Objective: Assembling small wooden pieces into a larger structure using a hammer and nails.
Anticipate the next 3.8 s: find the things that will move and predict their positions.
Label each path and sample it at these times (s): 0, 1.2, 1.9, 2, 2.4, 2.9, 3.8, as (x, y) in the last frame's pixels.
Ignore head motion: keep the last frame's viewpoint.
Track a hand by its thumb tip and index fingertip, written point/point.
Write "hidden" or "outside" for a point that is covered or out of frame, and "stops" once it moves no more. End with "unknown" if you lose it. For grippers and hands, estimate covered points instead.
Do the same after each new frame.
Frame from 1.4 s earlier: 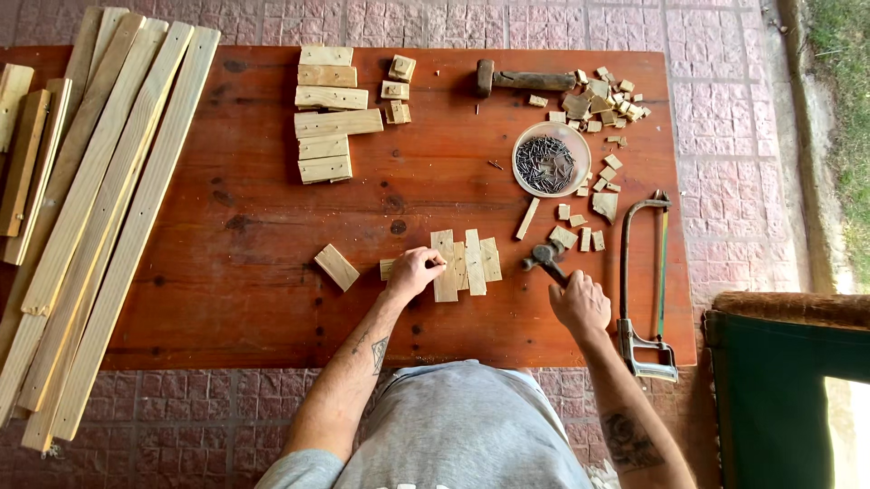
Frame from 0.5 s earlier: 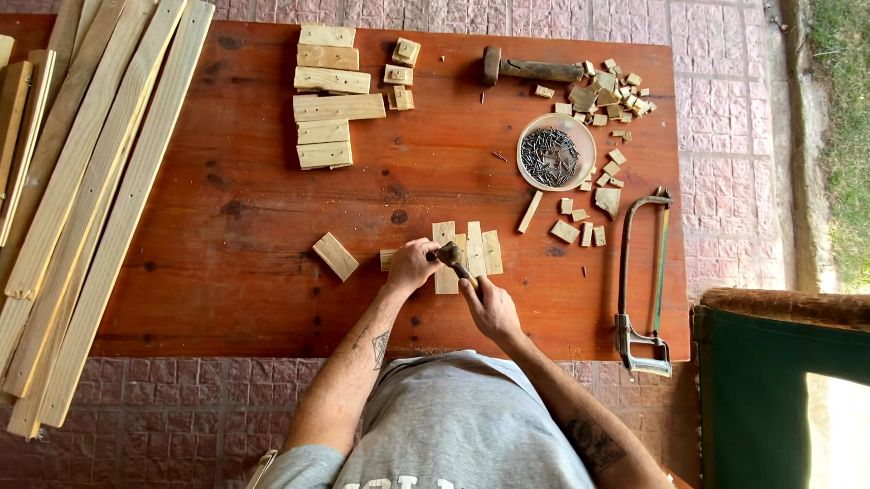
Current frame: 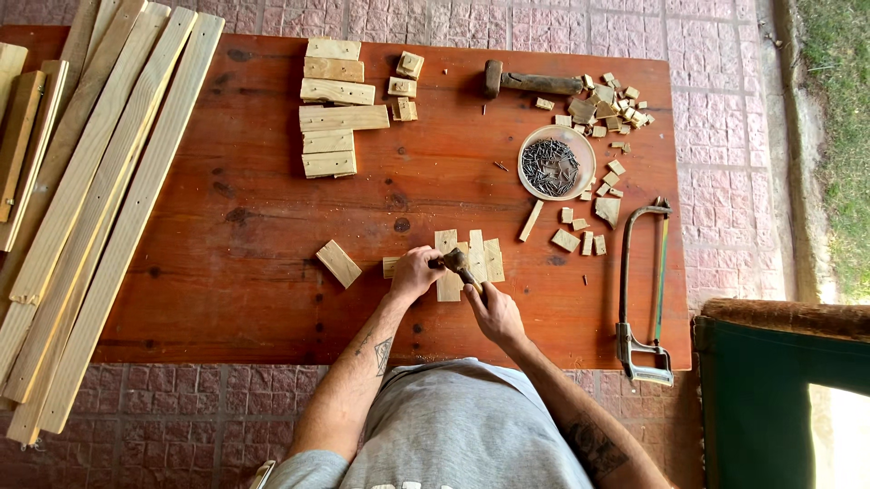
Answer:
ball-peen hammer with yellow handle: (462, 273) (467, 271) (480, 265) (479, 268) (473, 270) (469, 274) (496, 264)
right hand: (466, 286)/(481, 306) (469, 286)/(483, 305) (484, 278)/(492, 300) (481, 281)/(491, 303) (475, 282)/(488, 304) (471, 288)/(482, 307) (498, 277)/(497, 299)

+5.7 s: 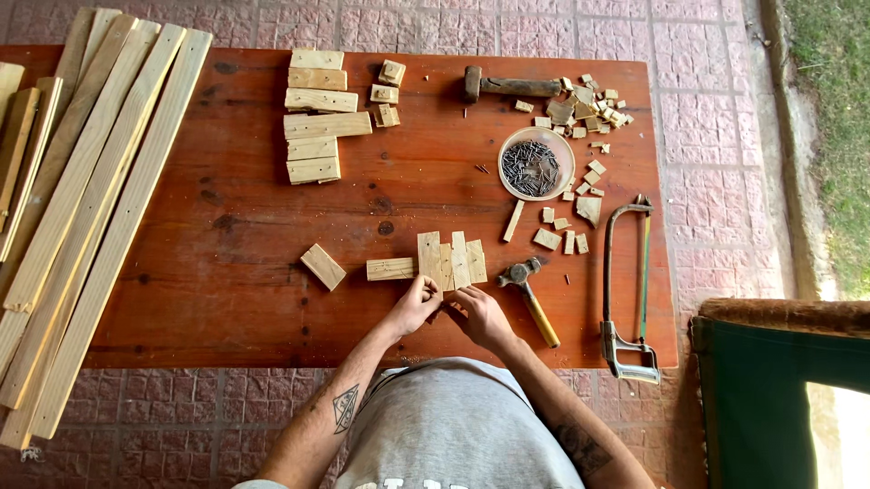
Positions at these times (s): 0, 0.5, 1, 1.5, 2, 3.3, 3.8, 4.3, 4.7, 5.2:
left hand: (440, 301)/(438, 292) (427, 282)/(422, 290) (415, 263)/(408, 288) (420, 267)/(419, 289) (441, 285)/(441, 286) (429, 266)/(429, 265) (429, 268)/(430, 266) (432, 267)/(430, 263) (432, 266)/(429, 260) (386, 277)/(390, 289)
right hand: (446, 311)/(444, 303) (453, 294)/(454, 291) (458, 289)/(458, 285) (461, 287)/(461, 282) (438, 295)/(450, 288) (471, 293)/(474, 289) (474, 293)/(477, 290) (502, 289)/(504, 284) (505, 284)/(510, 281) (436, 262)/(440, 259)

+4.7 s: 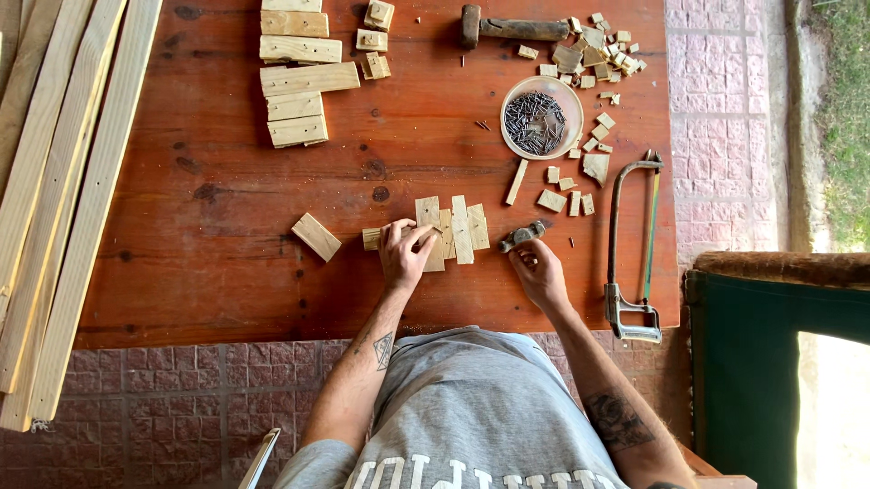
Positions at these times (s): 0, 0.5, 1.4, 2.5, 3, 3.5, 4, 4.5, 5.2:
wooden strip with cross slats: (439, 232) (439, 232) (439, 232) (432, 209) (436, 259) (437, 264) (434, 256) (437, 214) (438, 209)
left hand: (432, 235)/(428, 230) (384, 249)/(389, 261) (371, 246)/(380, 261) (385, 195)/(362, 164) (416, 216)/(413, 183) (419, 260)/(424, 249) (434, 314)/(437, 274) (439, 276)/(440, 234) (423, 212)/(429, 199)
right hand: (509, 252)/(514, 249) (436, 231)/(440, 227) (467, 252)/(464, 243) (480, 210)/(480, 207) (475, 282)/(476, 280) (446, 254)/(445, 245) (450, 248)/(448, 240) (454, 219)/(454, 209) (441, 209)/(445, 206)

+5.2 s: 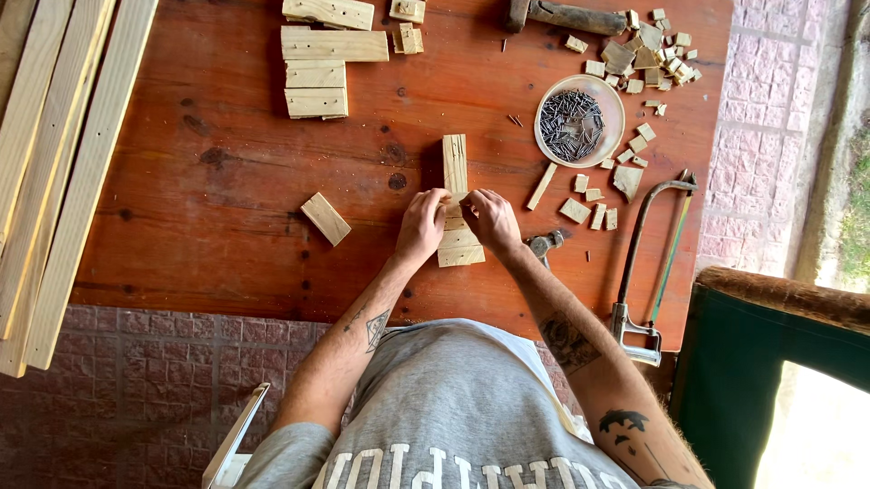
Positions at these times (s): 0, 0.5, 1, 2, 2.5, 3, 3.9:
left hand: (443, 210)/(451, 198) (450, 217)/(457, 196) (446, 214)/(453, 207) (449, 213)/(452, 208) (458, 214)/(459, 209) stops
right hand: (461, 208)/(466, 206) (457, 210)/(462, 209) (462, 211)/(466, 209) (463, 211)/(468, 209) (463, 214)/(464, 211) (465, 213)/(461, 212) (558, 265)/(566, 263)

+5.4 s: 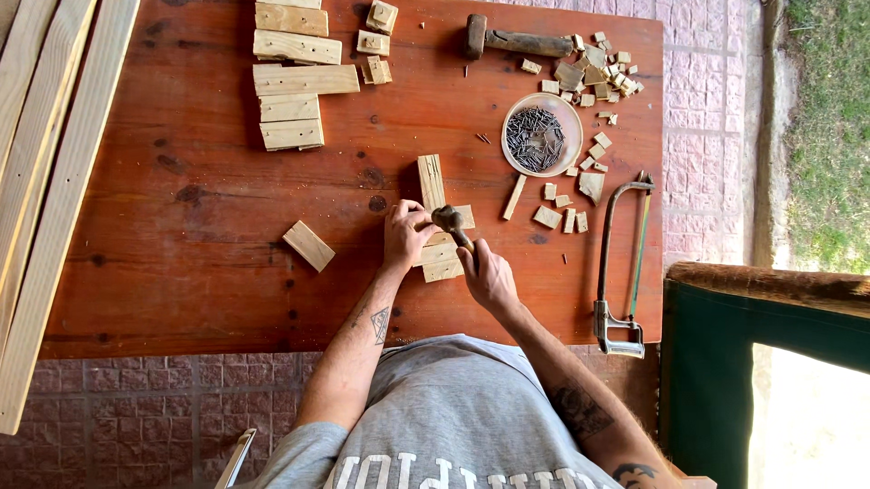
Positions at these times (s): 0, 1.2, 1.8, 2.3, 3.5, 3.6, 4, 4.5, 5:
left hand: (438, 227)/(434, 224) (440, 226)/(433, 224) (429, 220)/(424, 196) (430, 222)/(417, 214) (420, 217)/(407, 216) stops

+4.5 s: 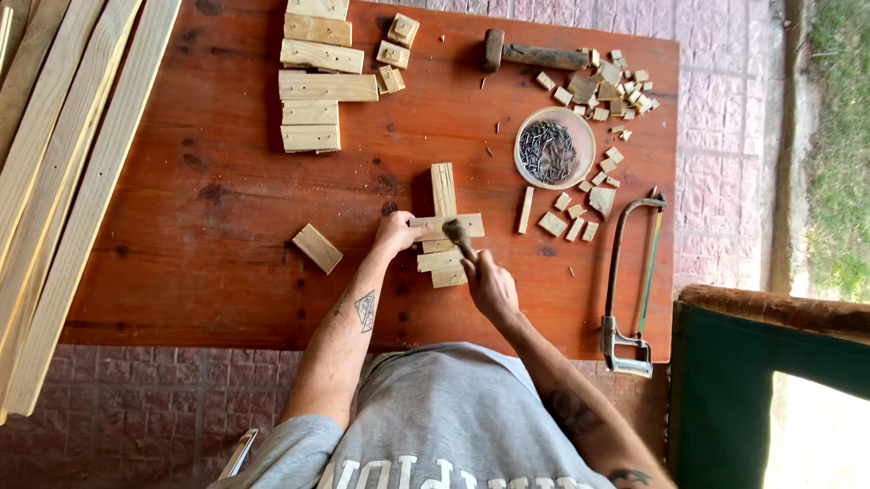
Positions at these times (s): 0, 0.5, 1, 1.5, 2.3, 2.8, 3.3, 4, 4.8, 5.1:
ball-peen hammer with yellow handle: (462, 243) (475, 228) (472, 233) (504, 239) (540, 298) (541, 297) (542, 300) stops
wooden strip with cross slats: (446, 231) (446, 231) (446, 231) (446, 231) (436, 256) (432, 257) (432, 257) (429, 280) (443, 251) (443, 251)
short rectangular wooden block: (317, 249) (317, 249) (317, 249) (317, 249) (317, 249) (317, 249) (317, 249) (317, 248) (433, 300) (433, 288)
left hand: (432, 226)/(419, 225) (431, 224)/(417, 224) (430, 225)/(418, 224) (430, 223)/(418, 220) (421, 236)/(417, 222) (352, 234)/(346, 234) (444, 304)/(442, 257) (336, 247)/(299, 238) (416, 305)/(433, 287) (415, 294)/(430, 277)
right hand: (468, 259)/(481, 263) (474, 245)/(486, 257) (471, 249)/(482, 259) (503, 252)/(509, 271) (535, 309)/(550, 314) (535, 307)/(555, 306) (517, 262)/(523, 256) (450, 323)/(466, 305) (452, 299)/(455, 288) (447, 292)/(450, 292)

